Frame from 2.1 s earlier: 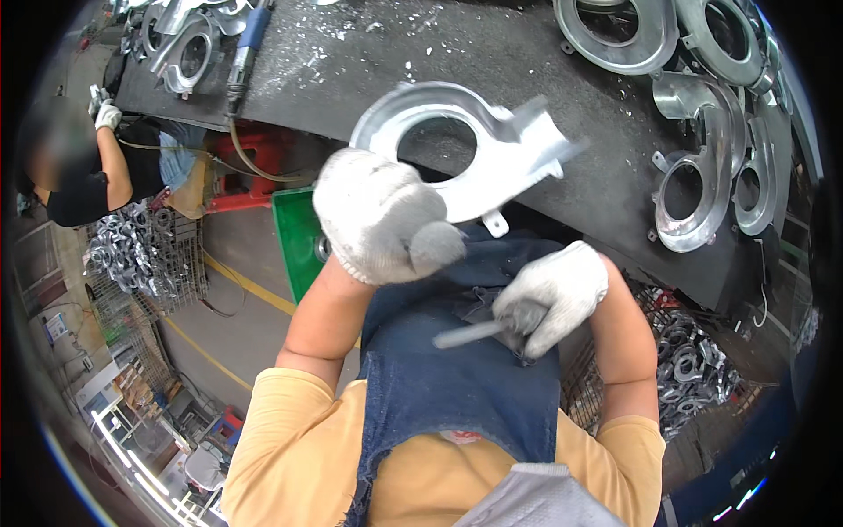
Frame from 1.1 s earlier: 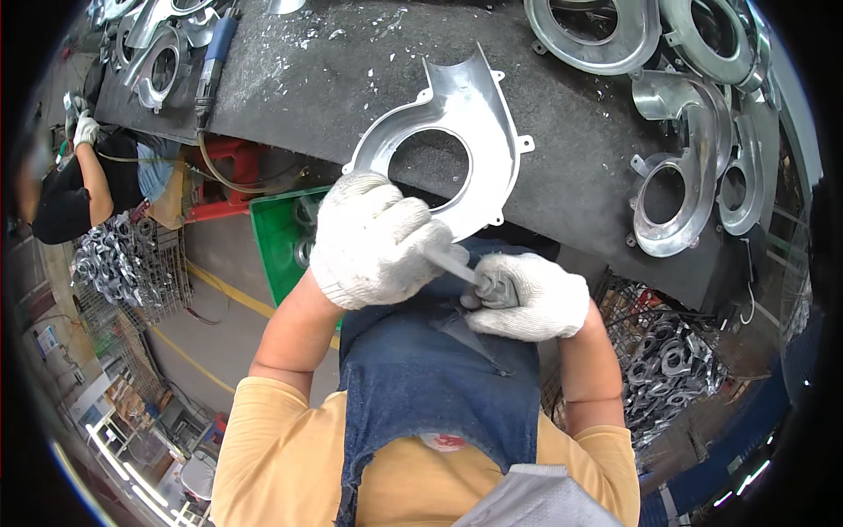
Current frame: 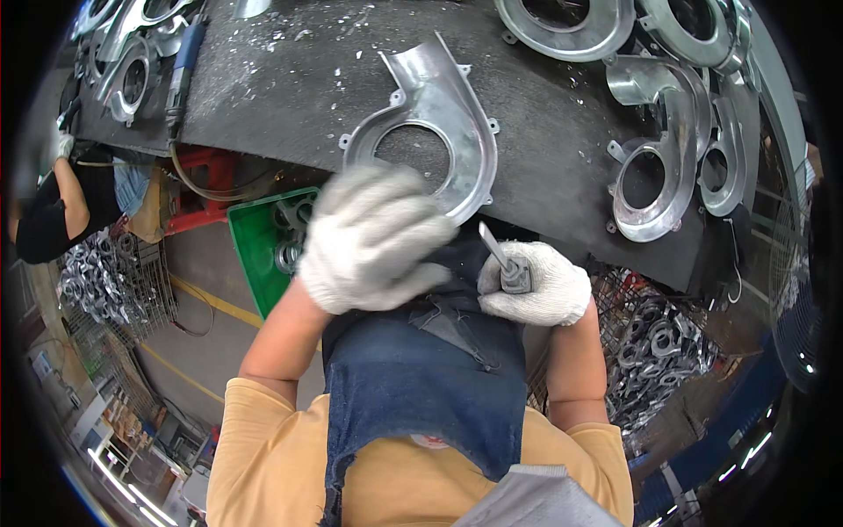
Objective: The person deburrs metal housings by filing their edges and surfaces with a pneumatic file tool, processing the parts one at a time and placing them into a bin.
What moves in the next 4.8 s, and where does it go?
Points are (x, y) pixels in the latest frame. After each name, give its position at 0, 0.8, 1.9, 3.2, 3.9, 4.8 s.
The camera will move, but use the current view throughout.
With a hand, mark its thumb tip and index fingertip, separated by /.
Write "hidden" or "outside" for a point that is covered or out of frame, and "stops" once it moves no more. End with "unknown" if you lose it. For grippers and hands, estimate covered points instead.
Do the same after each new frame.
silver metal volute housing: (424, 142) (409, 202) (432, 187) (419, 158) (434, 146) (451, 177)
pneumatic file tool: (514, 271) (499, 303) (508, 239) (507, 236) (524, 268) (538, 285)
left hand: (420, 256)/(432, 225) (395, 296)/(373, 253) (429, 298)/(398, 218) (437, 239)/(445, 216) (391, 229)/(391, 182) (401, 222)/(394, 199)
right hand: (483, 307)/(487, 289) (488, 322)/(492, 292) (480, 238)/(498, 225) (476, 248)/(495, 234) (489, 312)/(495, 295) (534, 332)/(534, 296)

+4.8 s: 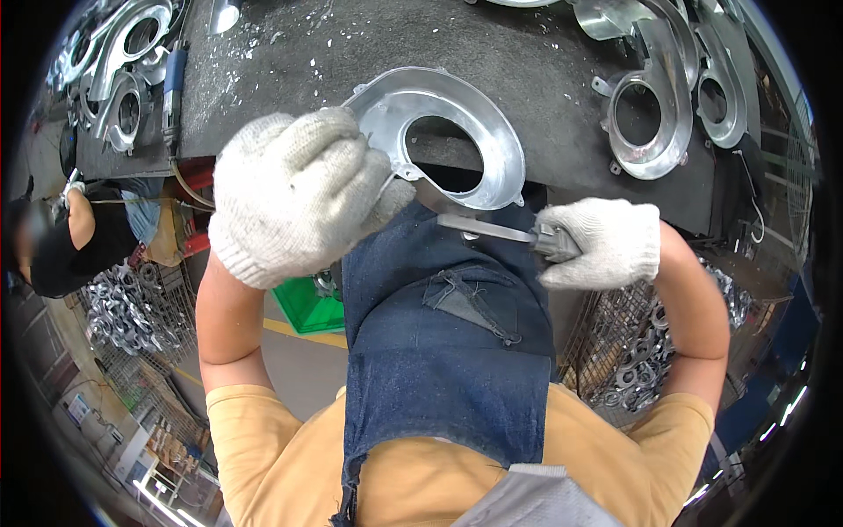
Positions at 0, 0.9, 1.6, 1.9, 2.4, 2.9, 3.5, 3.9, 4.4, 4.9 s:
silver metal volute housing: (428, 138) (440, 132) (472, 152) (490, 145) (478, 151) (468, 150) (431, 132) (419, 136) (392, 150) hidden
pneumatic file tool: (547, 241) (540, 212) (503, 234) (533, 245) (491, 256) (472, 284) (505, 226) (506, 202) (418, 231) (635, 222)
left hand: (389, 192)/(374, 168) (398, 163)/(376, 155) (448, 245)/(442, 209) (487, 250)/(477, 209) (440, 243)/(446, 198) (430, 235)/(431, 195) (377, 205)/(377, 184) (359, 198)/(358, 182) (322, 200)/(324, 184) (216, 239)/(218, 229)
right hand: (549, 291)/(546, 255) (533, 212)/(548, 201) (476, 265)/(489, 229) (513, 246)/(531, 227) (468, 302)/(472, 281) (456, 295)/(465, 267) (476, 261)/(482, 254) (459, 228)/(464, 221) (397, 255)/(400, 253) (590, 257)/(601, 194)

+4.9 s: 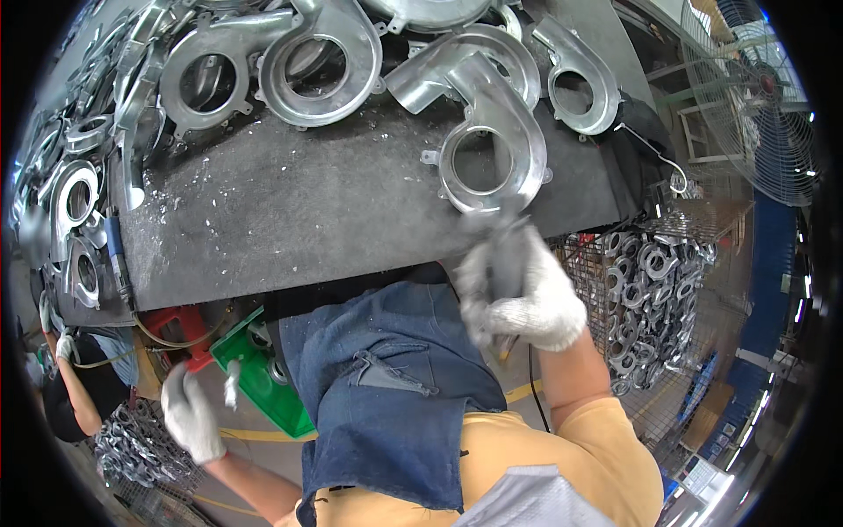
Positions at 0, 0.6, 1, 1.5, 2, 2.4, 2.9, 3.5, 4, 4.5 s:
silver metal volute housing: (485, 136) (421, 218) (255, 239) (265, 235) (273, 239) (276, 243) (276, 252) stops
pneumatic file tool: (506, 261) (543, 253) (424, 285) (411, 277) (386, 286) (381, 290) (365, 293) (317, 275) (316, 251) (335, 225)
left hand: (187, 377)/(186, 369) (368, 193)/(370, 182) (226, 182)/(227, 152) (217, 222)/(207, 185) (231, 230)/(217, 197) (234, 230)/(221, 199) (226, 228)/(224, 217) (224, 233)/(225, 229) (231, 237)/(229, 233) (237, 240)/(230, 236)
right hand: (465, 314)/(469, 249) (517, 296)/(537, 236) (459, 328)/(421, 276) (452, 312)/(409, 276) (425, 324)/(386, 268) (419, 327)/(376, 276) (411, 320)/(368, 283) (359, 312)/(319, 272) (352, 282)/(321, 245) (370, 258)/(342, 204)

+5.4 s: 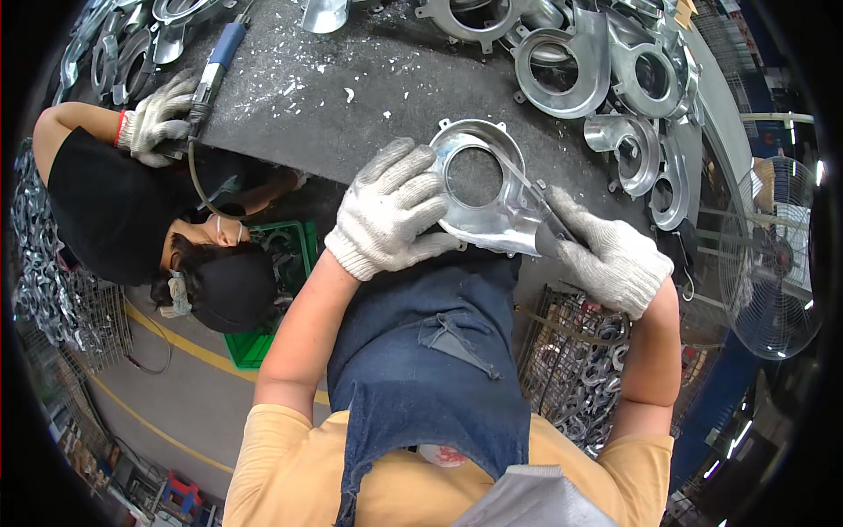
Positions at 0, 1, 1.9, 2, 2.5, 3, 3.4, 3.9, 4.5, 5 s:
silver metal volute housing: (479, 192) (485, 198) (440, 186) (440, 184) (439, 190) (436, 186) (457, 196) (461, 198) (459, 194) (471, 197)
pneumatic file tool: (547, 211) (549, 198) (528, 226) (542, 234) (523, 226) (529, 221) (505, 268) (534, 238) (500, 248) (523, 229)
left hand: (447, 233)/(439, 202) (466, 259)/(454, 240) (406, 234)/(394, 237) (397, 227)/(387, 233) (399, 222)/(382, 235) (390, 225)/(374, 230) (439, 247)/(422, 245) (450, 253)/(434, 252) (465, 243)/(426, 251) (484, 252)/(467, 262)
right hand: (562, 245)/(556, 194) (570, 238)/(553, 181) (519, 243)/(534, 229) (528, 238)/(543, 219) (515, 238)/(529, 223) (516, 237)/(529, 225) (499, 291)/(488, 274) (512, 247)/(524, 236) (485, 263)/(488, 244) (517, 232)/(536, 216)

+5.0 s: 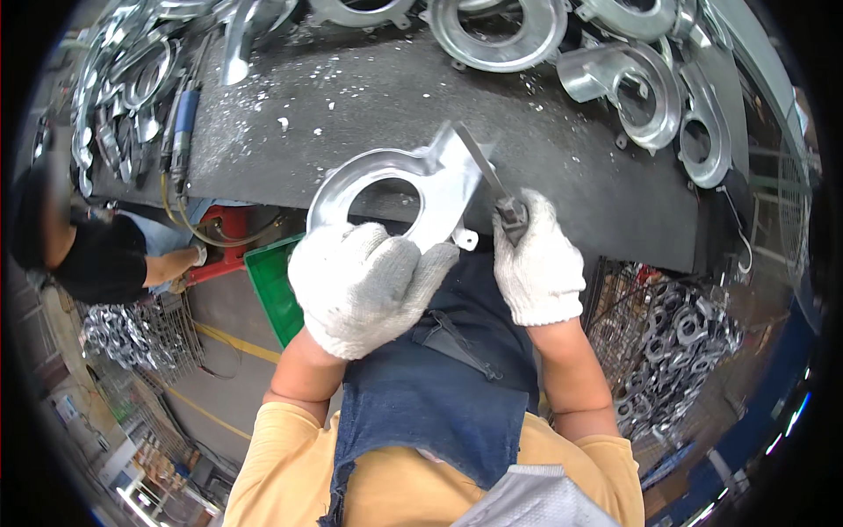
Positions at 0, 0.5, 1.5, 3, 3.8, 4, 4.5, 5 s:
silver metal volute housing: (402, 200) (380, 214) (352, 216) (377, 196) (395, 178) (408, 184) (412, 199) (402, 197)
pneumatic file tool: (510, 213) (483, 257) (502, 315) (463, 238) (482, 257) (496, 265) (521, 250) (497, 272)
left hand: (431, 257)/(401, 274) (396, 273)/(359, 278) (351, 237)/(306, 247) (324, 176)/(331, 185) (406, 264)/(387, 251) (427, 274)/(414, 259) (472, 269)/(450, 278) (450, 284)/(435, 272)
right hand: (501, 219)/(525, 195) (470, 287)/(467, 261) (500, 342)/(486, 316) (440, 246)/(458, 233) (455, 277)/(468, 260) (462, 293)/(471, 275) (502, 247)/(519, 228) (467, 310)/(465, 284)

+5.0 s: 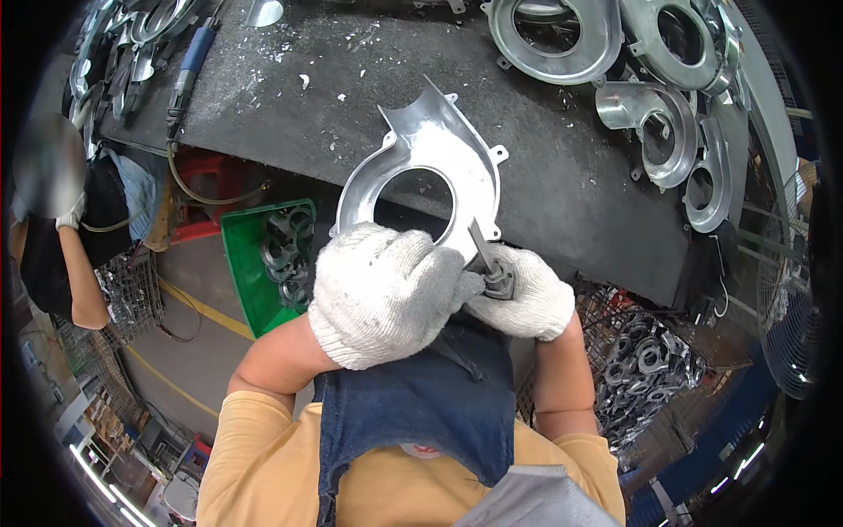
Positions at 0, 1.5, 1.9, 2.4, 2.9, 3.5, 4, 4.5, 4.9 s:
silver metal volute housing: (424, 184) (438, 187) (426, 208) (443, 204) (444, 198) (438, 178) (421, 148) (422, 174) (410, 174)
pneumatic file tool: (497, 277) (491, 283) (504, 352) (539, 335) (524, 286) (475, 279) (506, 273) (496, 262) (510, 256)
left hand: (457, 283)/(447, 269) (388, 292)/(396, 257) (399, 312)/(395, 265) (406, 318)/(411, 252) (410, 320)/(405, 237) (432, 295)/(406, 237) (386, 213)/(401, 180) (436, 253)/(446, 229) (429, 253)/(435, 229)
right hand: (461, 310)/(461, 283) (454, 283)/(465, 260) (510, 372)/(502, 342) (535, 368)/(535, 331) (519, 291)/(526, 264) (449, 292)/(454, 274) (467, 305)/(472, 286) (467, 273)/(484, 257) (488, 262)/(502, 249)

